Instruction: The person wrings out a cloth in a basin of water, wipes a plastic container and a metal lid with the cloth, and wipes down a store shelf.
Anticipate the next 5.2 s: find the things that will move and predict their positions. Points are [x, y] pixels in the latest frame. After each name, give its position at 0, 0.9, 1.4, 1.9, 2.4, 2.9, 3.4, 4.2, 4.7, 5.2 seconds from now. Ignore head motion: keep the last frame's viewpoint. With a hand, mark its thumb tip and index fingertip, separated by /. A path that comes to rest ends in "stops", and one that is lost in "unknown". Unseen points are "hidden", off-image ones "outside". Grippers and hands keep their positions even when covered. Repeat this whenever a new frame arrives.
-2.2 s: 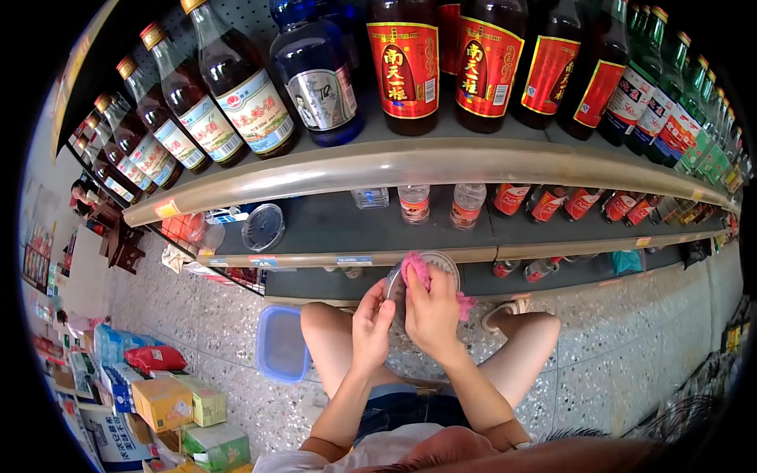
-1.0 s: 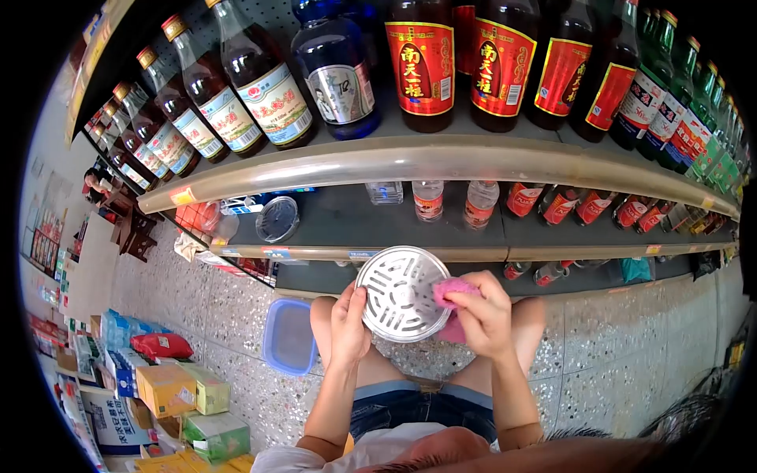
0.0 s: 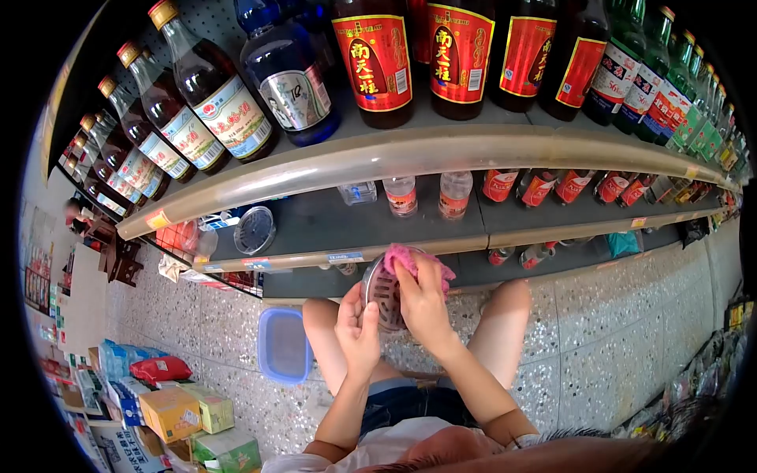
round slotted metal tin: [397, 290] [391, 283] [416, 287] [395, 286] [377, 289] [387, 299] [376, 288] [394, 293] [377, 290] [386, 299]
pink cloth: [412, 265] [443, 282] [406, 274] [396, 319] [432, 287] [410, 268] [400, 309] [397, 305] [426, 325] [406, 304]
left hand: [372, 304]/[362, 282] [352, 292]/[352, 275] [377, 298]/[373, 280] [349, 292]/[350, 275] [333, 288]/[335, 275] [347, 287]/[348, 274] [334, 287]/[333, 274] [354, 290]/[351, 276] [339, 294]/[327, 277] [385, 318]/[359, 286]
right hand: [403, 286]/[398, 260] [453, 276]/[443, 255] [403, 302]/[394, 272] [408, 344]/[388, 334] [444, 307]/[428, 291] [419, 291]/[405, 270] [410, 334]/[394, 314] [407, 329]/[390, 310] [436, 332]/[418, 320] [419, 328]/[401, 313]

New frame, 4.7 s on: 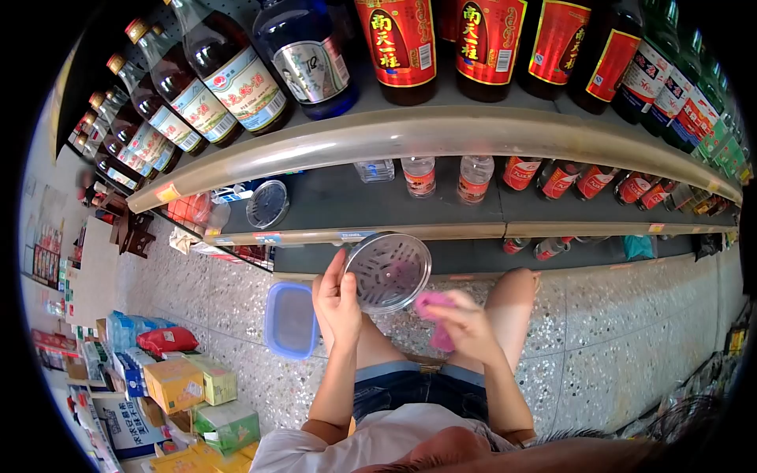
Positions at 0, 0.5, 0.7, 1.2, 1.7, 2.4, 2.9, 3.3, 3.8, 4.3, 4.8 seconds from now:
round slotted metal tin: [388, 272] [397, 282] [398, 283] [403, 294] [398, 291] [404, 305] [418, 301] [415, 294] [407, 302] [415, 306] [411, 313]
pink cloth: [435, 312] [417, 290] [417, 297] [448, 279] [428, 294] [454, 287] [442, 295] [434, 305] [447, 295] [455, 300] [467, 295]
left hand: [349, 273]/[337, 256] [395, 302]/[370, 268] [397, 304]/[372, 270] [404, 311]/[374, 284] [399, 310]/[377, 281] [394, 323]/[367, 288] [422, 309]/[419, 286] [413, 313]/[405, 296] [403, 319]/[395, 303] [413, 322]/[399, 304] [397, 332]/[376, 306]
right hand: [445, 320]/[428, 307] [428, 316]/[411, 299] [427, 318]/[409, 303] [454, 292]/[442, 273] [436, 305]/[424, 291] [439, 308]/[449, 287] [443, 313]/[438, 302] [440, 314]/[430, 304] [452, 305]/[442, 290] [460, 307]/[449, 294] [448, 314]/[457, 294]

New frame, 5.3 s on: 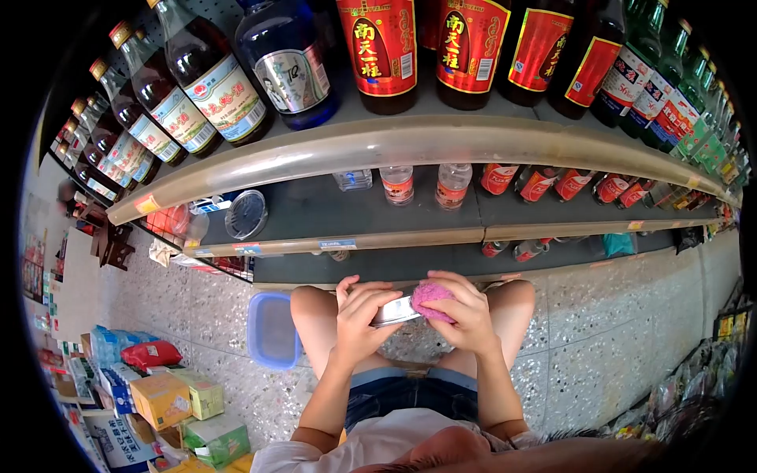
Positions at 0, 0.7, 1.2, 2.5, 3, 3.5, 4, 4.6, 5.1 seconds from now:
round slotted metal tin: [399, 310] [411, 306] [398, 313] [404, 315] [405, 306] [416, 300] [415, 303] [405, 304] [406, 307]
pink cloth: [432, 302] [437, 314] [444, 305] [452, 305] [447, 299] [416, 315] [446, 309] [436, 297] [422, 309]
left hand: [405, 319]/[397, 295] [417, 324]/[409, 306] [399, 331]/[384, 313] [397, 331]/[378, 309] [406, 329]/[380, 285] [411, 314]/[412, 294] [417, 321]/[410, 305] [403, 318]/[397, 301] [409, 318]/[403, 303]
right hand: [432, 315]/[425, 301] [441, 327]/[434, 315] [449, 309]/[440, 295] [452, 309]/[451, 295] [438, 314]/[440, 296] [414, 333]/[415, 324] [445, 320]/[443, 311] [438, 306]/[433, 297] [427, 317]/[420, 308]

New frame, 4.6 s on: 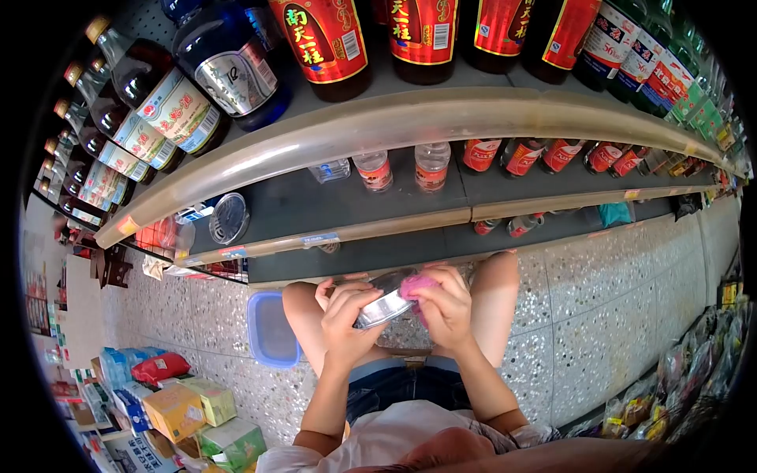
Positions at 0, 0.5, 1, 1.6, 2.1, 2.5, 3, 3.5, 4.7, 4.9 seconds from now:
round slotted metal tin: [387, 298] [388, 302] [389, 308] [410, 299] [421, 294] [418, 296] [399, 304] [414, 294] [386, 302] [389, 308]
pink cloth: [418, 290] [404, 304] [436, 298] [436, 291] [433, 300] [437, 306] [436, 296] [408, 315] [435, 296] [444, 298]
left hand: [386, 313]/[377, 297] [394, 312]/[384, 297] [387, 322]/[365, 306] [413, 316]/[400, 281] [423, 304]/[421, 282] [418, 312]/[413, 294] [397, 319]/[385, 299] [403, 311]/[400, 294] [361, 318]/[346, 295] [379, 322]/[361, 299]
right hand: [421, 299]/[414, 289] [410, 311]/[401, 303] [442, 290]/[434, 285] [435, 309]/[433, 293] [435, 321]/[428, 305] [441, 319]/[432, 308] [442, 299]/[433, 289] [405, 334]/[398, 325] [438, 301]/[432, 284] [446, 308]/[437, 292]

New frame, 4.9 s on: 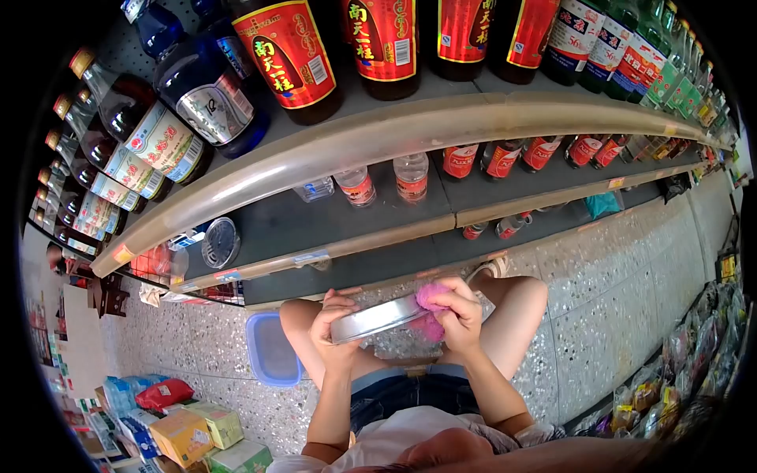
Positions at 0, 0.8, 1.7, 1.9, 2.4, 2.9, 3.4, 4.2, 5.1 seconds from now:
round slotted metal tin: [378, 318] [354, 315] [383, 283] [378, 286] [384, 290] [377, 301] [364, 293] [358, 283] [359, 280]
pink cloth: [432, 305] [418, 309] [405, 312] [411, 309] [369, 320] [395, 290] [429, 295] [377, 323] [377, 334]
left hand: [370, 333]/[350, 312] [308, 327]/[313, 301] [337, 294]/[365, 273] [333, 291]/[359, 273] [333, 309]/[362, 297] [336, 313]/[363, 290] [315, 303]/[341, 279] [308, 297]/[338, 273] [309, 298]/[332, 270]
right hand: [434, 314]/[424, 300] [425, 315]/[415, 298] [390, 337]/[393, 319] [407, 330]/[404, 315] [374, 337]/[359, 322] [395, 279]/[389, 261] [433, 288]/[434, 272] [384, 345]/[366, 333] [388, 352]/[372, 336]

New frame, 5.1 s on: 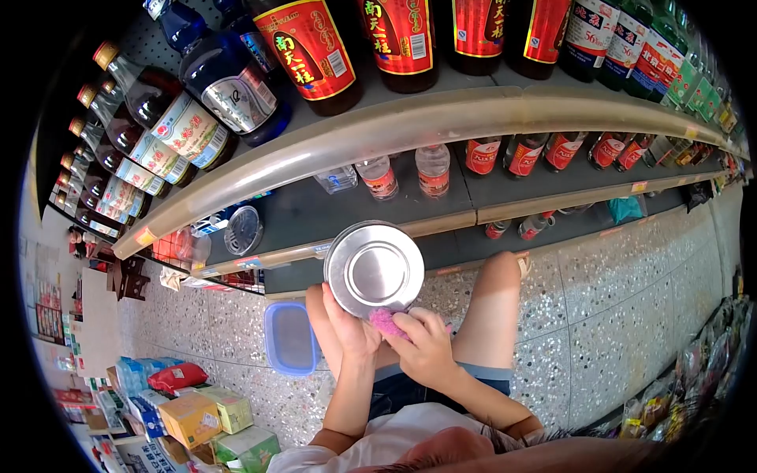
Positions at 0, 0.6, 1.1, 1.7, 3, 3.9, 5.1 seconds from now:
round slotted metal tin: [375, 270] [408, 288] [399, 270] [394, 277] [405, 285] [398, 289] [354, 280]
pink cloth: [389, 324] [481, 255] [486, 289] [408, 302] [402, 309] [425, 258] [373, 340]
left hand: [324, 285]/[349, 258] [355, 287]/[383, 267] [349, 266]/[376, 249] [344, 278]/[374, 263] [350, 292]/[390, 288] [349, 301]/[376, 278] [307, 294]/[333, 269]
right hand: [399, 343]/[384, 325] [481, 279]/[479, 250] [498, 275]/[500, 265] [399, 343]/[399, 326] [398, 340]/[383, 327] [424, 283]/[422, 264] [382, 358]/[376, 355]

